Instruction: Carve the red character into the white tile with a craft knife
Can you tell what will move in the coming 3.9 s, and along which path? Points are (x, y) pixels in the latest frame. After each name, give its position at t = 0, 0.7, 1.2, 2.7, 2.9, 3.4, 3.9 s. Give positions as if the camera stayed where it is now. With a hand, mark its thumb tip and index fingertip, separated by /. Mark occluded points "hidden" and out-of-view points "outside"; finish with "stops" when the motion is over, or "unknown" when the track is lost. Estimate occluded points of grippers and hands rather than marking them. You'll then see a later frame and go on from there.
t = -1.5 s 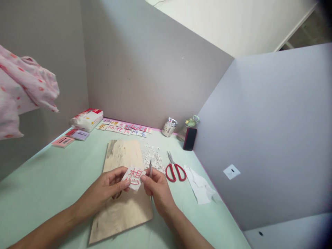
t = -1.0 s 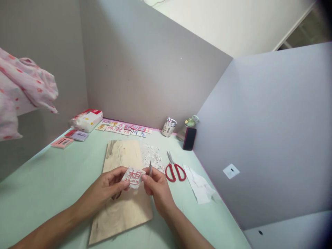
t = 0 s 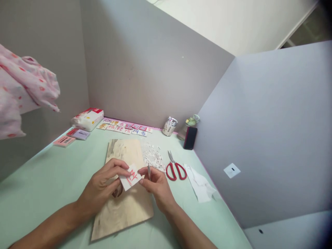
white tile with red character: (131, 177) (135, 176) (134, 178) (133, 175) (133, 175) (133, 177) (135, 184)
left hand: (124, 180)/(128, 178) (134, 188)/(138, 167) (133, 188)/(138, 166) (134, 183)/(137, 172) (134, 183)/(137, 172) (135, 180)/(136, 180) (130, 179)/(134, 182)
right hand: (138, 180)/(138, 174) (144, 169)/(144, 175) (143, 171)/(142, 175) (143, 171)/(142, 173) (143, 171)/(142, 174) (142, 172)/(142, 175) (140, 177)/(139, 179)

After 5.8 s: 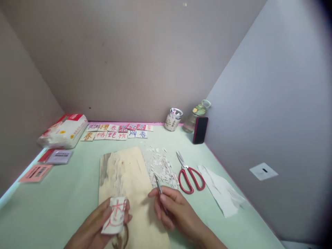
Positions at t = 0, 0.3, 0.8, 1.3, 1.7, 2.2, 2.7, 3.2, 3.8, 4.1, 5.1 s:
white tile with red character: (115, 215) (117, 219) (117, 221) (117, 220) (119, 219) (121, 211) (121, 210) (120, 211) (120, 214) (121, 212) (128, 227)
silver craft knife: (161, 194) (156, 208) (148, 221) (146, 227) (141, 231) (140, 229) (139, 227) (139, 227) (138, 225) (137, 227) (155, 216)
left hand: (111, 205)/(117, 201) (114, 210)/(122, 205) (115, 214)/(124, 210) (115, 214)/(122, 210) (116, 214)/(122, 200) (117, 205)/(118, 192) (118, 203)/(121, 195) (119, 206)/(120, 195) (119, 209)/(123, 195) (118, 205)/(123, 194) (121, 219)/(132, 206)
right hand: (159, 193)/(149, 198) (153, 211)/(147, 215) (152, 226)/(143, 222) (152, 229)/(139, 222) (149, 234)/(133, 227) (150, 233)/(135, 227) (150, 230)/(133, 223) (150, 230)/(134, 220) (152, 232)/(137, 216) (155, 232)/(139, 223) (158, 218)/(147, 211)

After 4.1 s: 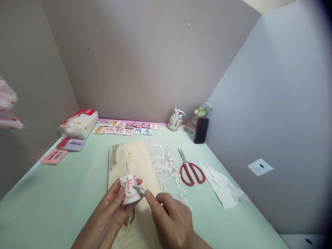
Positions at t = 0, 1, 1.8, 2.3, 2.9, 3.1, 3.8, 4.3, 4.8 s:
white tile with red character: (130, 189) (137, 199) (134, 196) (134, 192) (137, 198) (135, 197) (134, 195) stops
silver craft knife: (146, 195) (161, 189) (151, 200) (150, 196) (161, 191) (159, 199) (161, 190) (156, 198) (161, 193)
left hand: (128, 182)/(132, 176) (132, 189)/(139, 186) (131, 187)/(131, 179) (128, 183)/(133, 178) (133, 189)/(139, 187) (131, 186)/(136, 183) (130, 186)/(133, 181) (131, 187)/(130, 180) (128, 186)/(134, 182)
right hand: (160, 204)/(148, 188) (163, 192)/(154, 184) (158, 201)/(148, 197) (160, 201)/(148, 193) (164, 192)/(156, 187) (161, 202)/(153, 197) (163, 193)/(156, 191) (159, 193)/(154, 195) (161, 194)/(156, 194)

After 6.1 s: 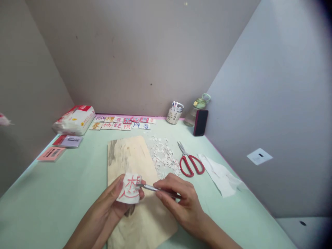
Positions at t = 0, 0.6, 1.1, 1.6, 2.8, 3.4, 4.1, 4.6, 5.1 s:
white tile with red character: (130, 188) (130, 185) (130, 185) (130, 185) (129, 181) stops
left hand: (124, 178)/(137, 179) (122, 175)/(136, 172) (122, 175)/(136, 171) (122, 175)/(134, 168) (122, 175)/(129, 168) (127, 183)/(128, 172) (123, 184)/(128, 174) (127, 186)/(130, 170) (128, 188)/(126, 170)

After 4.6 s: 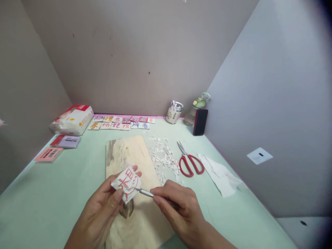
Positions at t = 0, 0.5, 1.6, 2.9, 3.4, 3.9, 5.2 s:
white tile with red character: (127, 183) (127, 184) (126, 185) (129, 188) (129, 186) (127, 186) (142, 199)
left hand: (125, 187)/(128, 171) (126, 189)/(124, 170) (123, 185)/(130, 173) (126, 185)/(130, 177) (125, 190)/(130, 179) (130, 196)/(131, 201) (144, 202)/(147, 188)
right hand: (157, 195)/(150, 198) (157, 197)/(151, 198) (159, 196)/(152, 203) (157, 197)/(157, 214) (155, 196)/(157, 213) (153, 194)/(154, 210) (152, 203)/(149, 207)

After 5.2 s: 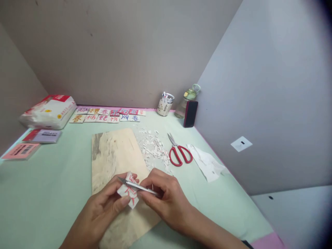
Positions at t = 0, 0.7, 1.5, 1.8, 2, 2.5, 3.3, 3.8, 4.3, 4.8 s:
white tile with red character: (129, 190) (131, 192) (130, 188) (134, 184) (135, 182) (135, 181) (135, 180) (134, 180) (134, 181) (130, 191)
silver craft knife: (139, 187) (138, 186) (152, 166) (148, 169) (150, 169) (148, 169) (148, 169) (148, 169) (149, 169) (142, 171)
left hand: (131, 193)/(135, 179) (130, 193)/(134, 178) (125, 189)/(134, 178) (129, 192)/(134, 181) (128, 189)/(130, 183) (127, 187)/(123, 190) (124, 184)/(124, 191) (123, 183)/(127, 189) (123, 183)/(123, 191) (124, 186)/(127, 174)
right hand: (139, 193)/(136, 197) (140, 204)/(145, 203) (144, 175)/(145, 171) (137, 185)/(140, 173) (136, 183)/(142, 177) (136, 185)/(143, 177) (136, 183)/(142, 177) (137, 180)/(143, 177) (140, 179)/(141, 176) (138, 179)/(139, 185)

